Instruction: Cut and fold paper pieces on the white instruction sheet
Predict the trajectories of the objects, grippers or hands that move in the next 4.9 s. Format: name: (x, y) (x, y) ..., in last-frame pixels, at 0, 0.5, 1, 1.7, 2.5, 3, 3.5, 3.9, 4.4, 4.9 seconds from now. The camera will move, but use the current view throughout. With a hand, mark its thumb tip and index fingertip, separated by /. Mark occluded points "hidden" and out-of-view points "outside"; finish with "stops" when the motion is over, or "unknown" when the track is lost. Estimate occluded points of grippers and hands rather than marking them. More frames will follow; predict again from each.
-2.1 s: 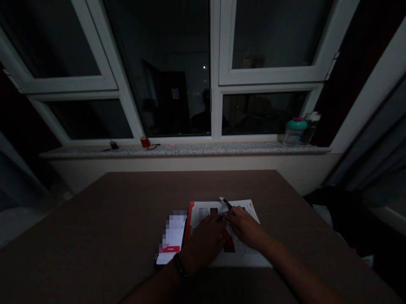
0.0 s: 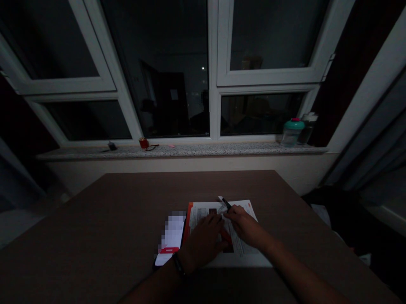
left hand: (226, 243)/(228, 223) (228, 246)/(231, 232) (221, 231)/(222, 220) (218, 234)/(221, 221) (217, 232)/(221, 224) (215, 231)/(218, 220) (211, 226)/(216, 213) (217, 227)/(219, 215) (214, 223)/(216, 216) (217, 228)/(220, 217)
right hand: (234, 222)/(221, 218) (236, 222)/(224, 220) (234, 220)/(227, 218) (234, 219)/(226, 216) (229, 219)/(225, 223) (228, 222)/(216, 218) (227, 223)/(218, 225) (226, 224)/(219, 227) (230, 227)/(216, 223) (228, 223)/(222, 225)

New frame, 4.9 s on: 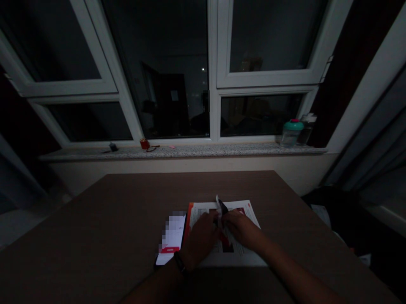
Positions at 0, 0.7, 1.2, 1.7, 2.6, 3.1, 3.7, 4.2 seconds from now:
left hand: (217, 228)/(220, 217) (220, 237)/(226, 228) (221, 238)/(226, 232) (221, 241)/(228, 235) (216, 230)/(218, 216) (219, 235)/(222, 225) (225, 245)/(226, 238) (225, 243)/(225, 237)

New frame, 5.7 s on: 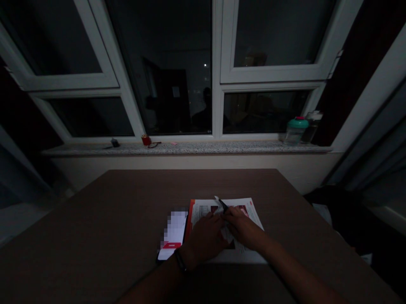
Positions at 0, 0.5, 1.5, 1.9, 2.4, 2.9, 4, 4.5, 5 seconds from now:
left hand: (227, 243)/(228, 226) (227, 242)/(227, 231) (220, 234)/(222, 234) (220, 233)/(221, 235) (221, 226)/(223, 229) (225, 236)/(222, 229) (222, 230)/(223, 228) (222, 230)/(223, 230) (222, 223)/(223, 225)

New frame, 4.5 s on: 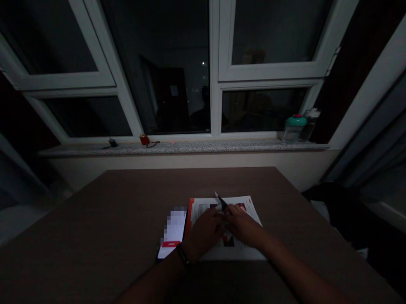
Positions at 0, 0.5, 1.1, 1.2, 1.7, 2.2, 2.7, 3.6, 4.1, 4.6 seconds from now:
left hand: (222, 228)/(223, 228) (221, 221)/(223, 223) (225, 237)/(226, 226) (226, 239)/(226, 225) (223, 233)/(226, 225) (230, 244)/(229, 224) (226, 239)/(225, 228) (217, 235)/(218, 231) (215, 234)/(219, 228) (214, 233)/(219, 226)

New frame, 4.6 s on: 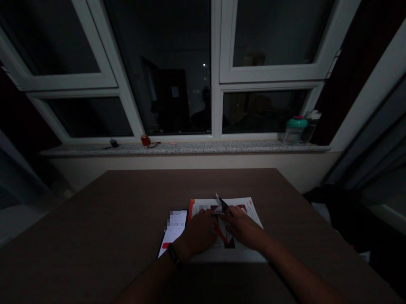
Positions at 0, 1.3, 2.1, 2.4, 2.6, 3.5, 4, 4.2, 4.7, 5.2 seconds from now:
left hand: (214, 234)/(219, 228) (207, 221)/(210, 221) (215, 227)/(215, 221) (226, 245)/(221, 218) (224, 242)/(220, 218) (208, 221)/(212, 210) (208, 222)/(213, 221) (213, 225)/(217, 226) (219, 234)/(226, 234) (220, 236)/(226, 236)
right hand: (229, 227)/(216, 216) (230, 232)/(216, 224) (224, 227)/(215, 222) (225, 230)/(217, 224) (226, 230)/(216, 223) (228, 228)/(217, 225) (230, 221)/(220, 216) (228, 223)/(220, 214) (229, 219)/(228, 222) (229, 218)/(228, 222)

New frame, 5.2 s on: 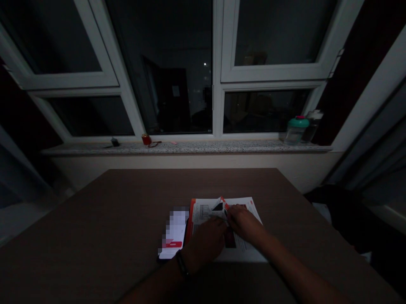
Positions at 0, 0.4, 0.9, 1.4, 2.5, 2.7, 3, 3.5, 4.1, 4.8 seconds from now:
left hand: (221, 236)/(227, 235) (221, 237)/(229, 233) (218, 233)/(223, 228) (222, 235)/(226, 231) (221, 219)/(224, 223) (221, 221)/(223, 221) (220, 218)/(224, 220) (225, 231)/(229, 223) (229, 235)/(228, 221) (226, 228)/(230, 228)
right hand: (230, 218)/(229, 222) (234, 219)/(229, 221) (231, 227)/(222, 223) (229, 223)/(223, 218) (228, 211)/(228, 215) (228, 213)/(228, 214) (229, 213)/(226, 215) (229, 212)/(225, 212) stops

